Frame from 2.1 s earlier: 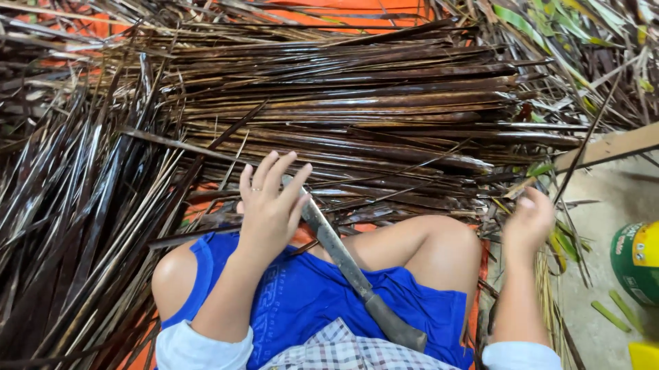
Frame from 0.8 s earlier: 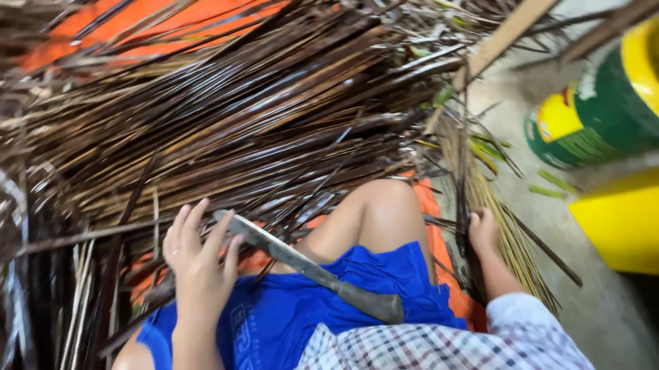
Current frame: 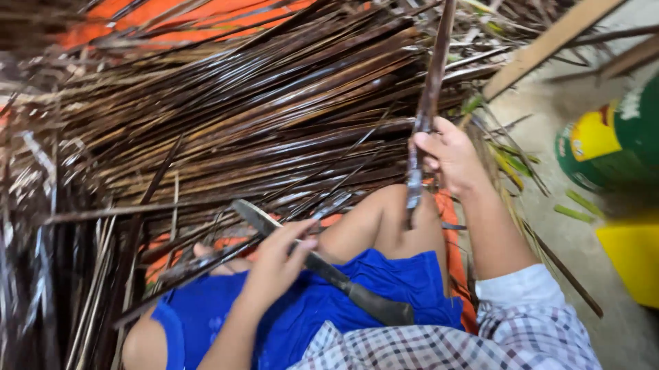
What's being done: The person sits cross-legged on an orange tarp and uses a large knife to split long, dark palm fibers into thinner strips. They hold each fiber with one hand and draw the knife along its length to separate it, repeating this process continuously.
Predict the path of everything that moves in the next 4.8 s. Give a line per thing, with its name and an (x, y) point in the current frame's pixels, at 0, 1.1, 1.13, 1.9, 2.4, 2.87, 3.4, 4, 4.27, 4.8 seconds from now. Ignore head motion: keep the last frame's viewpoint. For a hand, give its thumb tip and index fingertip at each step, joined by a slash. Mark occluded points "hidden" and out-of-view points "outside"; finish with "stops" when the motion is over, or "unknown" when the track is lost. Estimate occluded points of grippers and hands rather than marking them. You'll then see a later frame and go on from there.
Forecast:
large knife: (324, 270) (324, 270) (324, 270) (324, 270) (324, 270) (331, 278) (320, 253) (296, 261) stops
long dark palm fiber: (432, 87) (223, 122) (221, 119) (247, 114) (252, 118) (216, 109) (63, 203) (267, 105) (302, 105) (298, 109)
left hand: (312, 243)/(314, 221) (251, 220)/(268, 211) (253, 221)/(269, 212) (254, 223)/(271, 211) (250, 220)/(269, 221) (199, 230)/(225, 236) (185, 220)/(180, 208) (248, 227)/(249, 217) (256, 228)/(255, 224) (273, 231)/(267, 234)
right hand: (415, 141)/(422, 138) (371, 272)/(370, 253) (370, 278)/(368, 256) (334, 204)/(331, 189) (281, 214)/(290, 213) (278, 247)/(275, 237) (287, 220)/(281, 212) (280, 251)/(269, 205) (284, 249)/(269, 206) (285, 254)/(267, 213)

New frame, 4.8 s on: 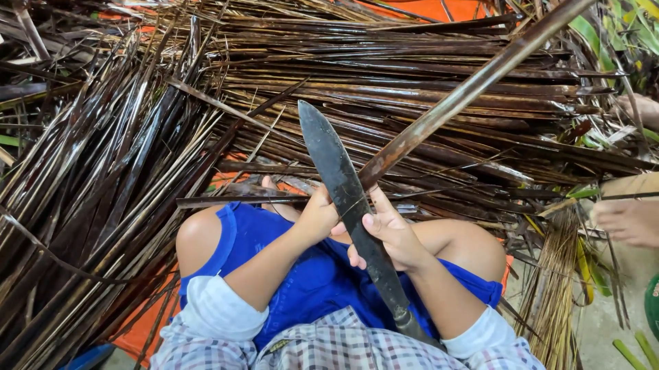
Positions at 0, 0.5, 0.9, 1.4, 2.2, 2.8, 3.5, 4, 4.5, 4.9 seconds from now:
large knife: (362, 232) (367, 231) (374, 229) (372, 226) (378, 226) (372, 229) (374, 226) (411, 210) (436, 201) (450, 199)
long dark palm fiber: (463, 95) (431, 98) (474, 101) (469, 102) (507, 101) (439, 86) (464, 97) (433, 139) (401, 151) (327, 156)
left hand: (351, 194)/(346, 194) (354, 207)/(341, 209) (352, 199)/(356, 185) (349, 195)/(350, 181) (347, 188)/(357, 197) (355, 191)/(356, 191) (337, 200)/(342, 204) (264, 209)/(270, 210) (175, 195)/(187, 192) (99, 199)/(112, 190)
right hand: (364, 219)/(365, 175) (369, 223)/(367, 176) (373, 217)/(369, 177) (373, 216)/(378, 169) (377, 214)/(376, 168) (368, 213)/(373, 167) (371, 210)/(379, 165) (410, 181)/(422, 145) (445, 165)/(455, 134) (465, 162)/(478, 131)

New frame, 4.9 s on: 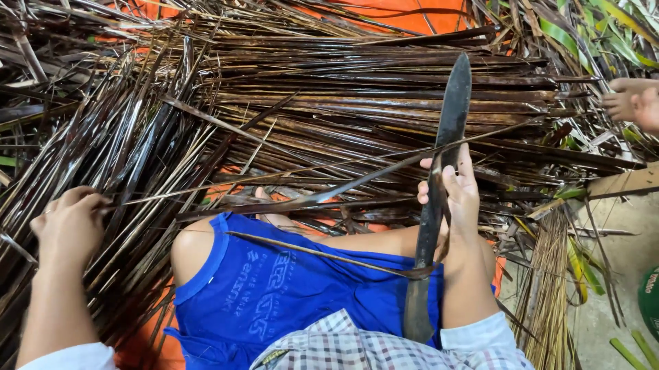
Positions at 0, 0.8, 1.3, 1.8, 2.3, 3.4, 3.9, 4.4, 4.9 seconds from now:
large knife: (436, 202) (452, 199) (430, 194) (350, 220) (351, 218) (358, 219) (376, 214) (408, 203) (408, 202)
long dark palm fiber: (319, 166) (302, 127) (283, 83) (434, 186) (427, 176) (426, 173) (415, 145) (398, 146) (398, 146)
left hand: (96, 215)/(109, 206) (40, 222)/(31, 219) (261, 159)/(268, 136) (319, 176)/(331, 168) (326, 188)/(327, 183) (309, 190)/(316, 174) (304, 188)/(316, 168) (278, 180)/(292, 163) (303, 171)/(306, 157)
right hand: (448, 167)/(460, 137) (474, 163)/(498, 143) (436, 180)/(460, 140) (348, 208)/(353, 158) (351, 205)/(354, 161) (355, 202)/(357, 161) (372, 189)/(377, 150) (412, 175)/(421, 140) (412, 176)/(423, 142)

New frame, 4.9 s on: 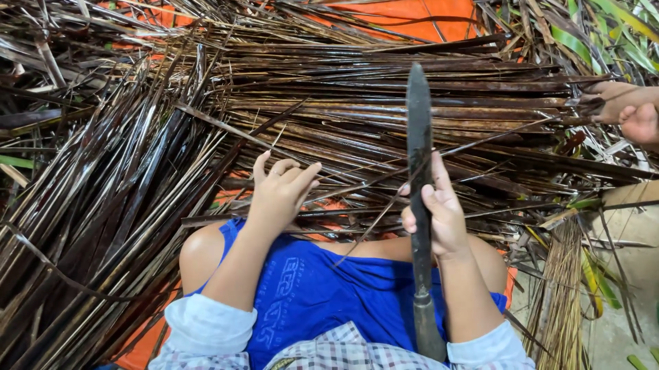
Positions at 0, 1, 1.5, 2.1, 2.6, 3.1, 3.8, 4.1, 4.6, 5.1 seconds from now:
large knife: (421, 214) (369, 239) (393, 229) (403, 226) (431, 214) (430, 214) (424, 220) (431, 220) (436, 220) (401, 240)
long dark palm fiber: (412, 157) (426, 152) (429, 153) (422, 154) (413, 166) (398, 171) (350, 193) (331, 199) hidden hidden
left hand: (315, 181)/(318, 168) (334, 193)/(334, 192) (332, 191)/(336, 186) (328, 191)/(334, 189) (298, 198)/(300, 199) (249, 226)/(255, 223) (178, 263)/(190, 251) (147, 264)/(161, 255) (73, 251)/(78, 245) (124, 177)/(133, 188)
right hand: (426, 188)/(436, 153) (363, 217)/(365, 177) (388, 202)/(393, 165) (403, 197)/(410, 160) (437, 184)/(446, 152) (435, 182)/(441, 150) (426, 178)/(432, 149) (436, 174)/(442, 147) (444, 172)/(453, 145) (396, 187)/(395, 163)

